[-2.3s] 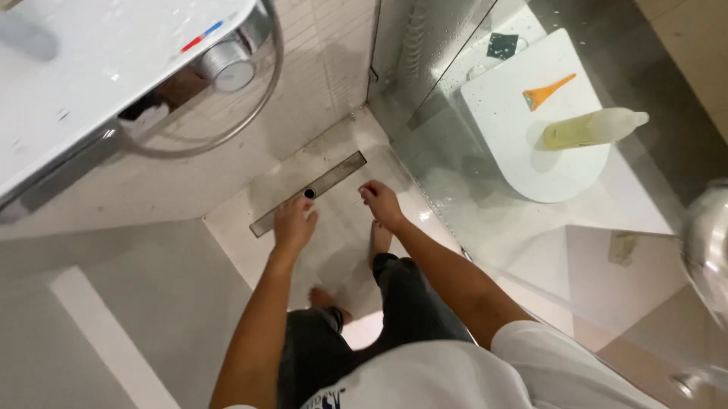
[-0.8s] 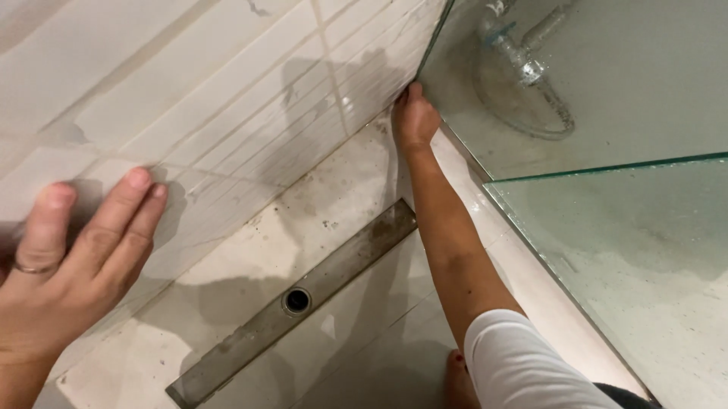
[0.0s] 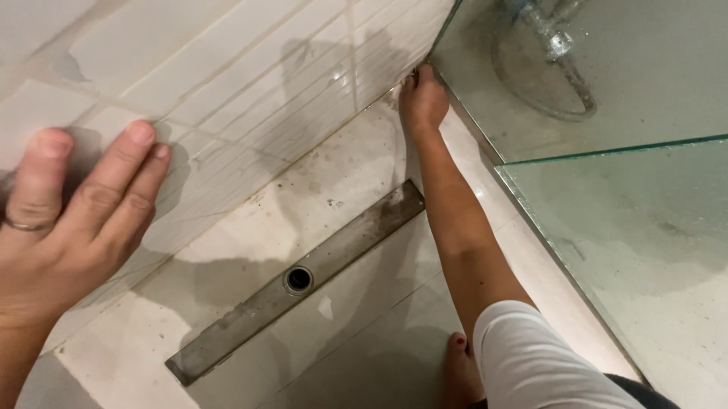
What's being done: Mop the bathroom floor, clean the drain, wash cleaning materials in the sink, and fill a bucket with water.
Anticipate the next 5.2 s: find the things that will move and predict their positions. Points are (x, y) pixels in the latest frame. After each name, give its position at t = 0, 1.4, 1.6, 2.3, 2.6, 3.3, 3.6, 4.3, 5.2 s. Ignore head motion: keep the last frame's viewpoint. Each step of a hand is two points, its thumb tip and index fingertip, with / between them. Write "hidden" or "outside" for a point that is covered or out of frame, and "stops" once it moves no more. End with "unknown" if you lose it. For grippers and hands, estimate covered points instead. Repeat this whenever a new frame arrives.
off-white caulk strip: hidden (390, 98) (387, 101) (389, 104) (385, 112) (379, 122) (379, 122) (380, 117) (357, 136)
left hand: (143, 198)/(150, 159) (144, 186)/(147, 143) (145, 185)/(148, 144) (142, 188)/(147, 151) (143, 182)/(142, 139) (148, 187)/(147, 143) (151, 187)/(152, 146) (126, 184)/(115, 164) (245, 305)/(249, 264)
right hand: (409, 77)/(415, 71) (433, 78)/(426, 77) (425, 80)/(421, 80) (403, 84)/(412, 78) (392, 113)/(393, 109) (413, 77)/(410, 78) (412, 75)/(407, 82) (383, 99)/(388, 95) (358, 147)/(360, 145)

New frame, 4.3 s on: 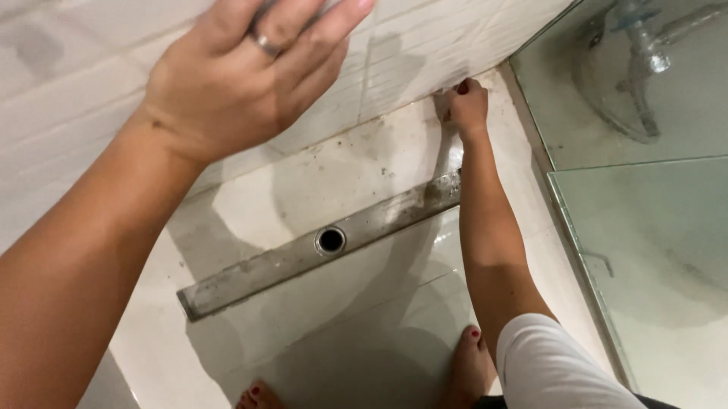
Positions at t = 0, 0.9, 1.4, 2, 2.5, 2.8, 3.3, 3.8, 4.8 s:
off-white caulk strip: (445, 102) (424, 112) (400, 112) (409, 108) (414, 104) (416, 102) (416, 102) (411, 111) (407, 118)
left hand: (317, 43)/(318, 19) (276, 249)/(289, 209) (412, 101)/(398, 99) (402, 123)/(403, 122) (403, 125)/(405, 120) (400, 128)/(402, 122) (400, 129)/(402, 124) (406, 132)/(408, 127) (400, 140)/(399, 133)
right hand: (455, 85)/(459, 83) (423, 123)/(424, 122) (395, 137)/(395, 134) (449, 72)/(442, 77) (452, 79)/(447, 79) (470, 73)/(462, 72) (474, 66)/(467, 69) (432, 79)/(427, 88) (408, 105)/(413, 122)

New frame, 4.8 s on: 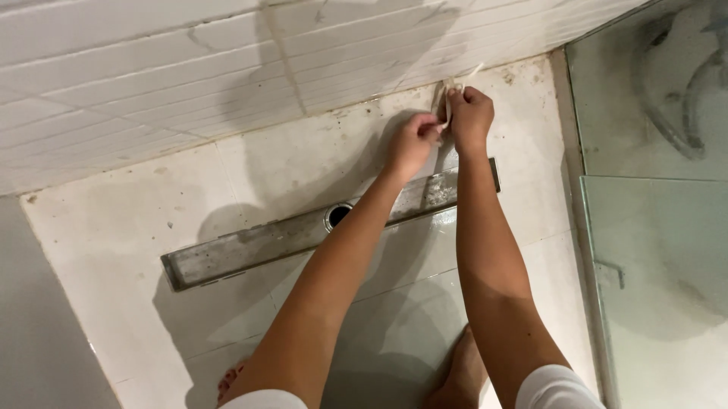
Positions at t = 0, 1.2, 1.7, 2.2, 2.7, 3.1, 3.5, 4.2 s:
off-white caulk strip: (448, 105) (409, 133) (383, 149) (354, 150) (343, 150) (338, 136) (337, 146) (311, 149)
left hand: (439, 127)/(438, 119) (407, 139)/(411, 141) (388, 159)/(391, 163) (349, 134)/(353, 137) (335, 130)/(344, 132) (340, 145)/(348, 148) (342, 156)/(349, 157) (295, 114)/(306, 114)
right hand: (453, 90)/(455, 110) (416, 95)/(407, 109) (374, 115)/(372, 124) (353, 146)/(358, 145) (369, 130)/(363, 134) (345, 96)/(342, 102) (322, 107)/(325, 115) (305, 139)/(307, 145)

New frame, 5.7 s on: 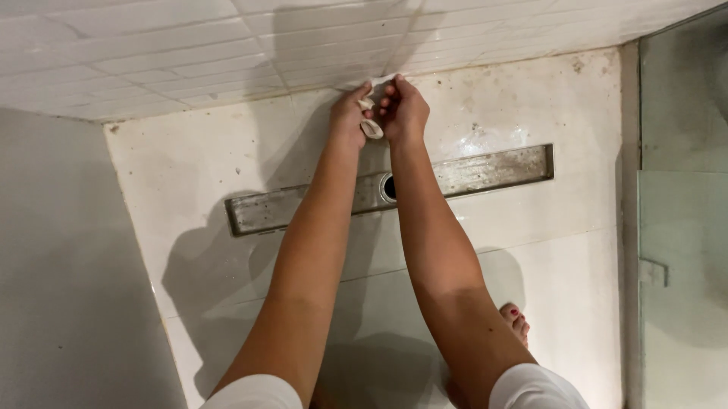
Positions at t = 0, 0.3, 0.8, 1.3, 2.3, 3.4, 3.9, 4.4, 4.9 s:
right hand: (401, 76)/(395, 84) (403, 76)/(402, 84) (413, 78)/(405, 84) (416, 83)/(414, 93) (439, 70)/(433, 74) (448, 78)/(447, 79) (442, 69)/(435, 73) (451, 75)/(449, 77) (475, 88)/(471, 89)

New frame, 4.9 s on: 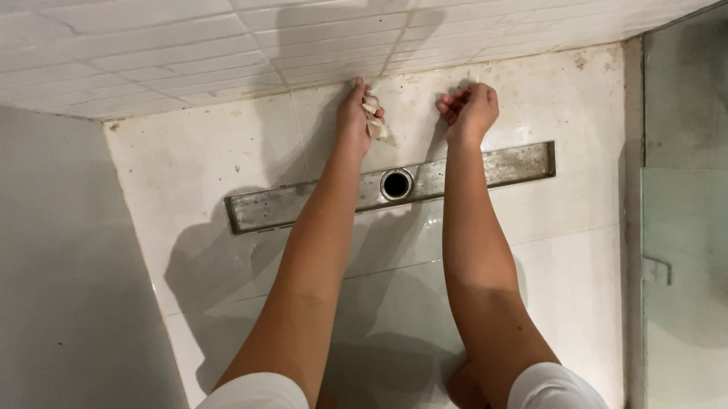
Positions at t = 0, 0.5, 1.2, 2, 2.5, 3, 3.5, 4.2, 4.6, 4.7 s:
off-white caulk strip: (374, 117) (365, 121) (329, 118) (293, 134) (283, 158) (284, 161) (279, 178) (348, 127) (337, 151) (338, 151)
left hand: (360, 79)/(369, 91) (350, 91)/(364, 99) (300, 107)/(315, 119) (279, 107)/(296, 110) (270, 130)/(281, 127) (233, 100)/(242, 99) (222, 133)/(227, 125) (321, 132)/(319, 125) (209, 99)/(213, 101) (206, 101)/(207, 105)
right hand: (474, 85)/(470, 86) (376, 82)/(367, 86) (324, 99)/(331, 109) (302, 154)/(305, 153) (289, 183)/(295, 183) (294, 185)/(298, 179) (295, 203)/(299, 199) (370, 121)/(368, 115) (374, 138)/(367, 130) (376, 144)/(368, 136)

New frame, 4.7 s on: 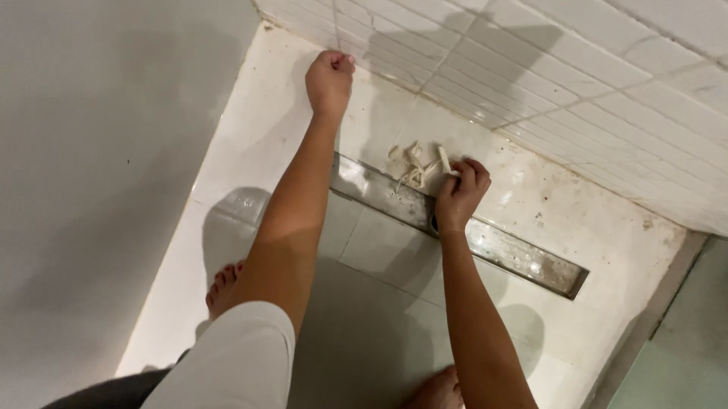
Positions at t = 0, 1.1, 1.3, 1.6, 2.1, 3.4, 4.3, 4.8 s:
off-white caulk strip: (421, 165) (422, 164) (424, 161) (424, 161) (424, 162) (363, 105) (370, 130) (419, 152)
left hand: (350, 58)/(348, 61) (270, 21)/(281, 25) (271, 18)/(280, 20) (273, 22)/(286, 28) (296, 50)/(301, 59) (360, 127)/(364, 132) (361, 86)/(358, 83) (372, 76)/(372, 80)
right hand: (455, 180)/(454, 169) (457, 176)/(455, 164) (457, 175)/(455, 163) (456, 174)/(455, 162) (458, 176)/(456, 164) (362, 98)/(363, 106) (370, 135)/(370, 128) (440, 158)/(442, 140)

